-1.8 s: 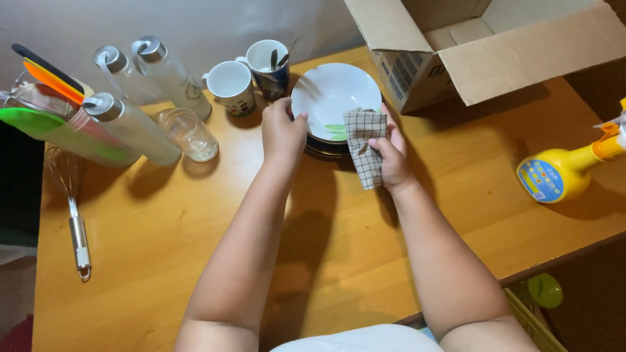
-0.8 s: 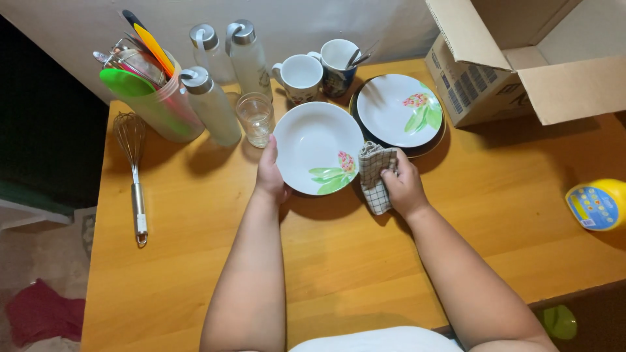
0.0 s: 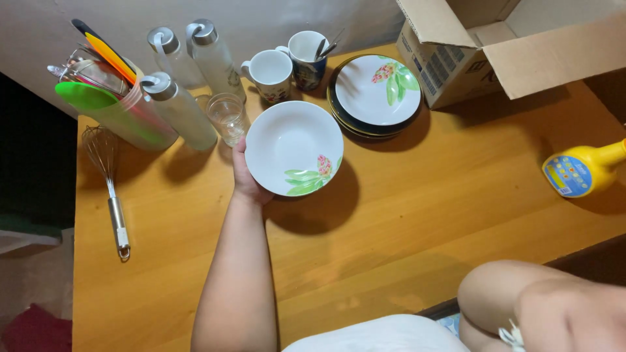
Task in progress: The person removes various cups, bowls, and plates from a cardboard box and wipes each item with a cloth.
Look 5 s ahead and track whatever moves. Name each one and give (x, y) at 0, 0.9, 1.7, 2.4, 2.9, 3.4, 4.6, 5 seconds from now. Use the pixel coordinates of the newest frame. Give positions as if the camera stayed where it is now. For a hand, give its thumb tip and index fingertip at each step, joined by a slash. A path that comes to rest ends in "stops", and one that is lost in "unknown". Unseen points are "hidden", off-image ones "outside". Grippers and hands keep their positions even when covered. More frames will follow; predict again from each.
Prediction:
checkered dish cloth: (513, 337) (304, 169) (329, 153) (291, 198) (325, 154) (306, 204) (319, 168) (311, 187)
left hand: (237, 136)/(267, 129) (258, 139)/(283, 131) (260, 139)/(282, 134) (257, 138)/(284, 138) (264, 143)/(283, 139) (263, 149)/(282, 139) (260, 142)/(283, 135) (258, 141)/(282, 137)
right hand: (587, 322)/(567, 310) (326, 175)/(306, 149) (329, 147)/(312, 140) (308, 198)/(281, 175) (335, 145)/(318, 130) (311, 197)/(294, 179) (321, 158)/(305, 148) (317, 176)/(298, 159)

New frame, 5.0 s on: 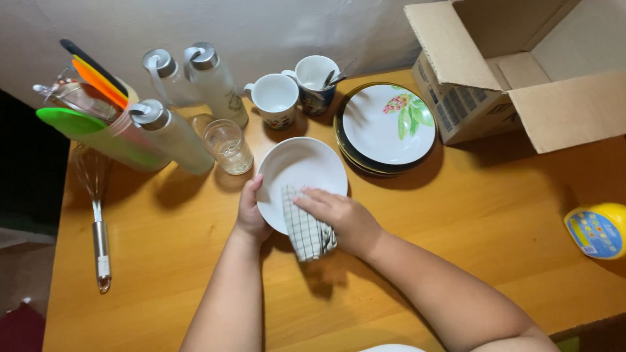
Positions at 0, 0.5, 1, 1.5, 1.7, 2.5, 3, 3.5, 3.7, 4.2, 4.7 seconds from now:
checkered dish cloth: (308, 226) (305, 235) (316, 207) (307, 231) (324, 197) (311, 223) (303, 235) (319, 205) (318, 204) (307, 242) (313, 213)
right hand: (315, 213)/(296, 195) (304, 220)/(288, 210) (321, 201)/(310, 183) (307, 216)/(292, 205) (328, 187)/(314, 175) (321, 207)/(299, 194) (310, 218)/(297, 203) (329, 190)/(316, 178) (330, 193)/(321, 179) (307, 234)/(295, 213) (322, 205)/(309, 186)

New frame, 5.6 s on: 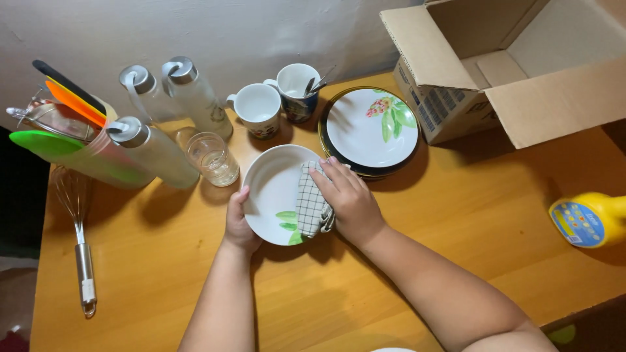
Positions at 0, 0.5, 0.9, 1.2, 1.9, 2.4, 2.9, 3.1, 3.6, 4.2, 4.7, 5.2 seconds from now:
checkered dish cloth: (314, 200) (286, 268) (310, 205) (293, 241) (315, 200) (291, 260) (312, 200) (293, 240) (298, 224) (277, 268) (306, 212) (308, 215)
left hand: (242, 184)/(266, 174) (249, 186)/(270, 173) (243, 183)/(269, 177) (242, 180)/(270, 177) (244, 182)/(270, 175) (243, 181)/(272, 175) (245, 181)/(271, 175) (247, 181)/(270, 174) (244, 197)/(257, 173) (243, 185)/(251, 162) (238, 192)/(248, 171) (243, 187)/(252, 167)
right hand: (324, 188)/(308, 170) (289, 254)/(266, 235) (317, 193)/(300, 176) (305, 225)/(283, 208) (326, 186)/(307, 172) (291, 250)/(268, 223) (328, 186)/(309, 165) (300, 232)/(285, 204) (301, 212)/(284, 199) (279, 247)/(257, 236) (310, 195)/(294, 182) (325, 212)/(300, 186)

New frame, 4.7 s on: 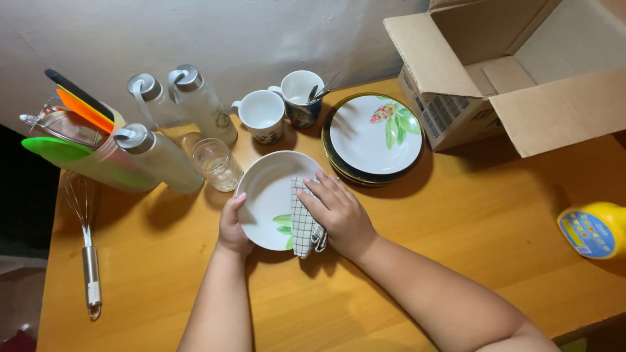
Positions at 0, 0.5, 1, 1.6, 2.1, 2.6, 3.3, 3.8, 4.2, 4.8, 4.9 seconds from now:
checkered dish cloth: (307, 218) (310, 221) (290, 272) (309, 224) (292, 260) (303, 237) (314, 215) (289, 274) (313, 218) (292, 262) (299, 246)
right hand: (311, 201)/(295, 188) (327, 218)/(301, 192) (292, 246)/(270, 239) (318, 208)/(296, 195) (294, 239)/(274, 229) (311, 224)/(287, 206) (327, 203)/(306, 184) (291, 260)/(272, 237) (328, 202)/(306, 183) (295, 239)/(273, 230) (302, 228)/(281, 217)

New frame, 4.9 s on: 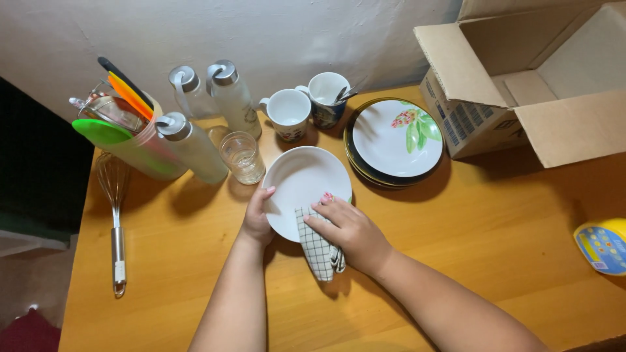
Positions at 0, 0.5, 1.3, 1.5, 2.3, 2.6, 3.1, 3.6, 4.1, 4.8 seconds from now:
checkered dish cloth: (319, 243) (319, 247) (331, 220) (306, 267) (324, 230) (318, 230) (305, 248) (333, 213) (444, 305) (329, 201)
left hand: (271, 193)/(276, 170) (267, 192)/(275, 174) (265, 191)/(270, 168) (265, 180)/(273, 161) (272, 194)/(277, 171) (275, 186)/(282, 163) (279, 182)/(287, 165) (275, 187)/(283, 165) (276, 184)/(290, 165) (272, 188)/(277, 160)
right hand: (322, 227)/(303, 215) (325, 230)/(307, 212) (346, 208)/(325, 187) (315, 254)/(290, 230) (332, 218)/(311, 203) (328, 219)/(306, 208) (323, 242)/(296, 216) (346, 201)/(328, 185) (399, 321)/(362, 302) (341, 201)/(330, 176)

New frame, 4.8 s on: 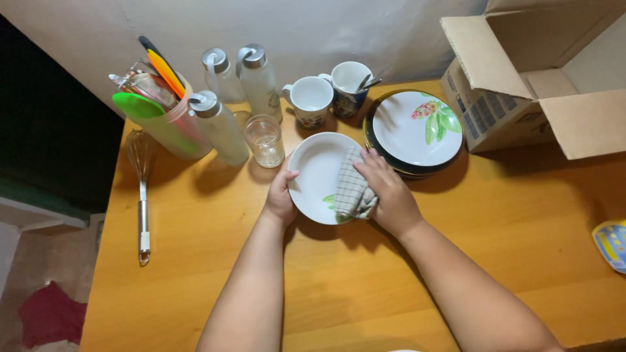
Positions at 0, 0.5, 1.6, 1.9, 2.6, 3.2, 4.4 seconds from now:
checkered dish cloth: (353, 189) (325, 228) (324, 241) (338, 216) (328, 231) (331, 225) (325, 234)
right hand: (365, 190)/(356, 164) (340, 223)/(321, 196) (329, 226)/(307, 207) (351, 200)/(332, 184) (339, 224)/(320, 198) (337, 220)/(325, 192) (340, 226)/(312, 200)

